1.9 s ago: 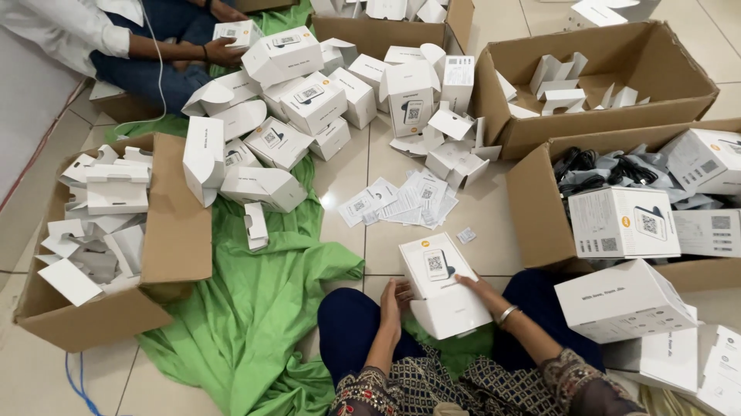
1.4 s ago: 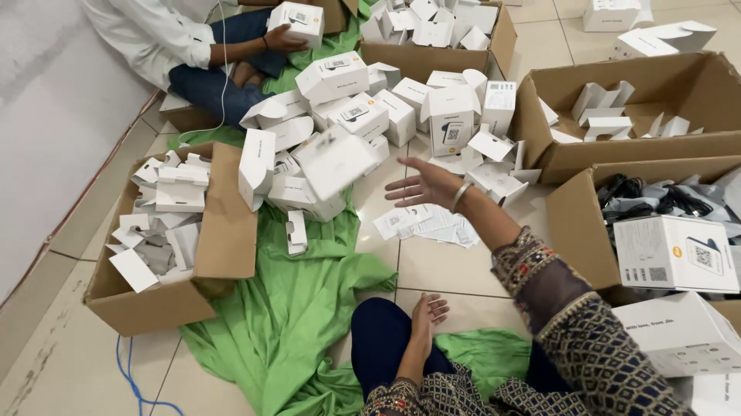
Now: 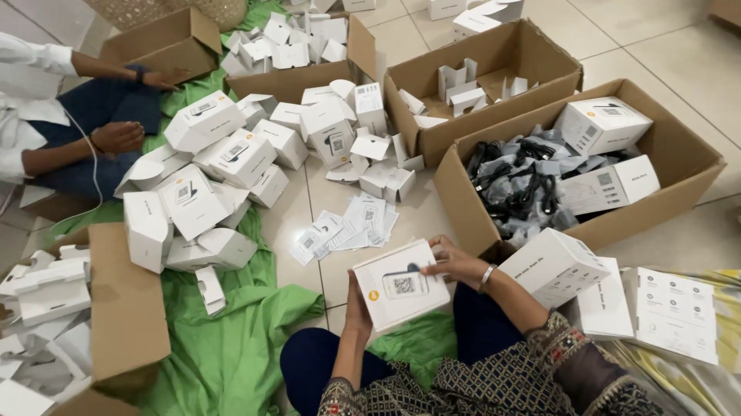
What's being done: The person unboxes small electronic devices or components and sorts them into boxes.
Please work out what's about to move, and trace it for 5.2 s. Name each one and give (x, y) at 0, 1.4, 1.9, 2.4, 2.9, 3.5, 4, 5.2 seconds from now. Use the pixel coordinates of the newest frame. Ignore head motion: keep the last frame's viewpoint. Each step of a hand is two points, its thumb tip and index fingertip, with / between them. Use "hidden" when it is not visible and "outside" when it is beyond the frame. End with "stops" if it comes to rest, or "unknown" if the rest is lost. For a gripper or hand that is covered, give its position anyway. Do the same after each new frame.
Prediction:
white product box: (401, 284) (386, 268) (382, 277) (383, 279) (385, 278) (390, 276) stops
black cable in plastic wrap: hidden hidden hidden hidden hidden hidden (394, 287) (493, 170)
left hand: (349, 273)/(375, 266) (363, 283)/(367, 275) (334, 241)/(298, 219) (392, 321)/(364, 293) (388, 321)/(366, 292) (391, 321)/(369, 292) (387, 307)/(371, 294) (388, 310)/(369, 296)
right hand: (423, 273)/(426, 248) (395, 303)/(387, 278) (402, 316)/(395, 307) (401, 296)/(377, 267) (394, 285)/(376, 262) (387, 313)/(375, 270) (396, 312)/(392, 308) (476, 203)/(502, 164)

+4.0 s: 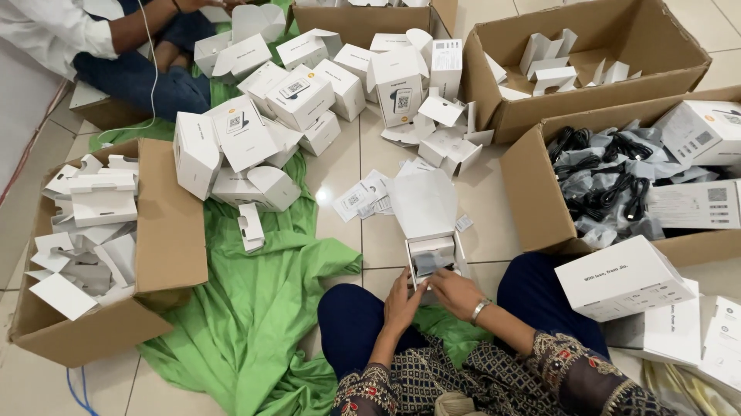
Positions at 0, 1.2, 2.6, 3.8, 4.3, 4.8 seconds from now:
white product box: (433, 252) (438, 256) (438, 241) (443, 245) (453, 264) (453, 271)
black cable in plastic wrap: (432, 262) (575, 158) (636, 155) stops
left hand: (424, 282)/(407, 265) (425, 285)/(406, 267) (429, 290)/(413, 262) (375, 202)/(400, 195) (383, 242)/(404, 231) (388, 243)/(404, 236)
right hand: (434, 289)/(429, 284) (553, 191)/(600, 153) (438, 268)/(425, 237) (458, 266)/(458, 254) (491, 256)/(484, 250) (486, 255)/(479, 251)

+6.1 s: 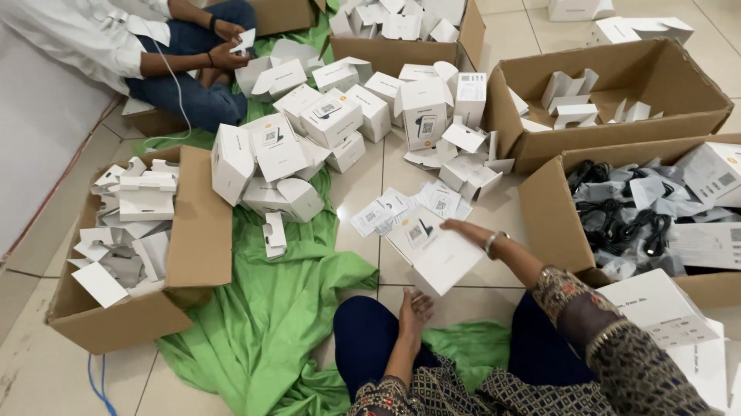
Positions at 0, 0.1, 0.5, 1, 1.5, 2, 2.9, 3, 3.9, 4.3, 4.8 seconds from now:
white product box: (435, 247) (393, 193) (281, 99) stops
white product box: (658, 310) (658, 310) (658, 310) (691, 328) (589, 319) (481, 299) (472, 304) (472, 305) (460, 294) (456, 289) (441, 288)
left hand: (405, 289)/(422, 291) (405, 290)/(425, 290) (422, 294)/(438, 298) (618, 347)/(590, 291) (532, 294)/(499, 251) (460, 313)/(422, 285) (434, 294)/(433, 283) (433, 293)/(435, 284) (385, 199)/(385, 194) (417, 282)/(412, 267) (422, 303)/(407, 286)
right hand: (442, 226)/(443, 230) (413, 169)/(410, 185) (399, 246)/(397, 228) (706, 316)/(727, 307) (591, 313)/(589, 295) (501, 292)/(477, 293) (486, 303)/(491, 285) (468, 310)/(490, 284) (468, 323)/(479, 298) (449, 337)/(455, 318) (443, 313)/(443, 291)

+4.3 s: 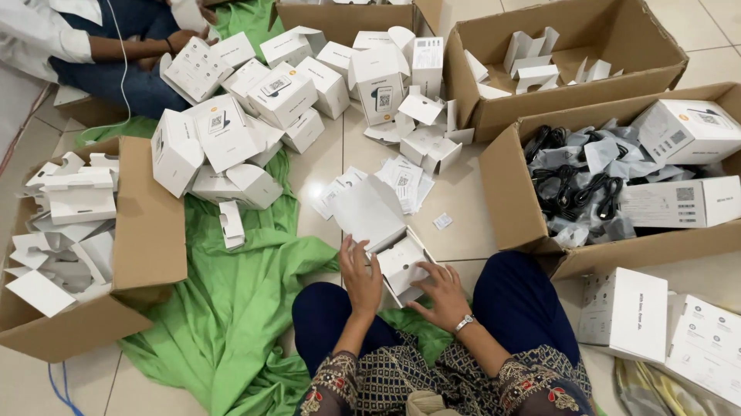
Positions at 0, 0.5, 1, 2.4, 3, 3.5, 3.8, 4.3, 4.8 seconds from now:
white product box: (399, 259) (396, 257) (401, 258) (414, 279) (418, 278) (418, 281) (419, 279) (409, 265) (408, 263)
left hand: (374, 255)/(367, 241) (385, 275)/(370, 260) (377, 267)/(374, 260) (397, 279)/(385, 263) (397, 281)/(386, 268) (400, 276)/(388, 273) (400, 282)/(387, 275) (343, 217)/(368, 215) (363, 240)/(376, 230)
right hand: (410, 304)/(414, 285) (404, 282)/(402, 261) (417, 284)/(399, 254) (433, 305)/(421, 294) (425, 293)/(416, 278) (414, 280)/(412, 271) (412, 281)/(411, 268) (448, 218)/(440, 217) (453, 238)/(436, 242)

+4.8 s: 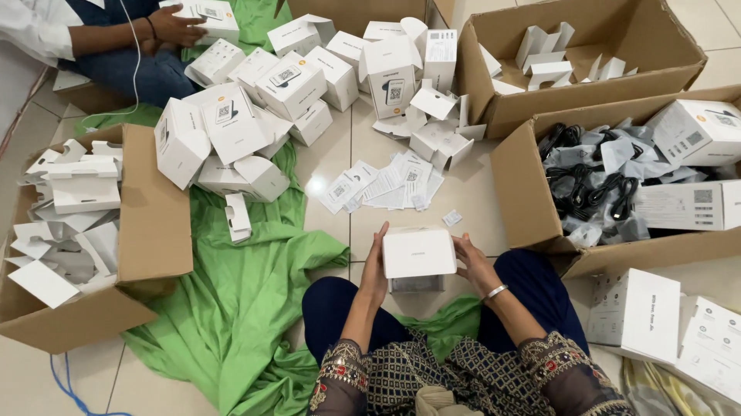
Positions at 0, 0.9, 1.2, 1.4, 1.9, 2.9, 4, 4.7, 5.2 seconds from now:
white product box: (419, 258) (438, 276) (442, 242) (325, 109) (207, 57) stops
bunch of paper leaflets: (366, 186) (366, 186) (366, 186) (366, 186) (366, 186) (333, 192) (375, 239) (389, 227) (398, 179)
left hand: (376, 233)/(388, 224) (392, 266)/(400, 270) (376, 263)/(389, 262) (373, 264)/(386, 262) (374, 266)/(390, 267) (385, 271)/(401, 278) (390, 272)/(396, 269) stops
right hand: (466, 234)/(447, 238) (446, 269)/(454, 247) (430, 216)/(434, 212) (388, 112)/(382, 130) (442, 249)/(433, 238) (352, 228)/(328, 209) (379, 263)/(366, 230) (390, 249)/(403, 222) (392, 189)/(414, 183)

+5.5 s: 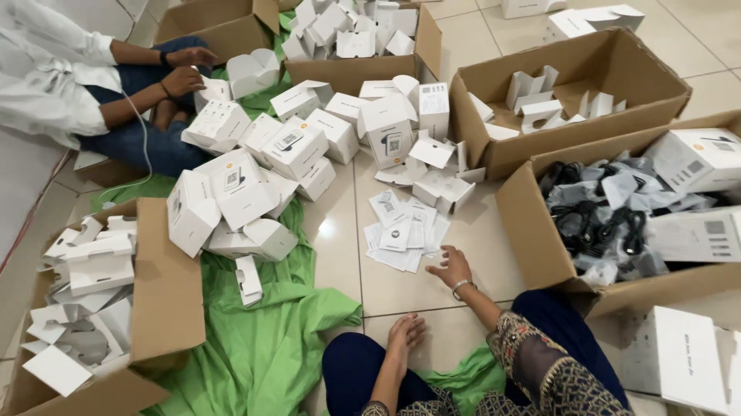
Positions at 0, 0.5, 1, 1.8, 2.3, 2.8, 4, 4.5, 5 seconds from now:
white product box: (674, 352) (674, 352) (574, 304) (446, 335) (446, 300) (477, 316) (457, 301) (451, 299) (447, 303)
left hand: (409, 316)/(416, 315) (605, 308)/(610, 306) (612, 363)/(569, 312) (411, 333)/(452, 320) (408, 311)/(429, 303) (466, 341)/(442, 300) (421, 259)/(418, 258) (461, 314)/(458, 298) (448, 319)/(435, 288)
right hand: (425, 269)/(443, 247) (642, 310)/(716, 304) (607, 354)/(699, 316) (501, 390)/(491, 315) (502, 326)/(486, 311) (496, 299)/(491, 288) (470, 359)/(453, 339) (470, 362)/(454, 339) (480, 369)/(453, 341)

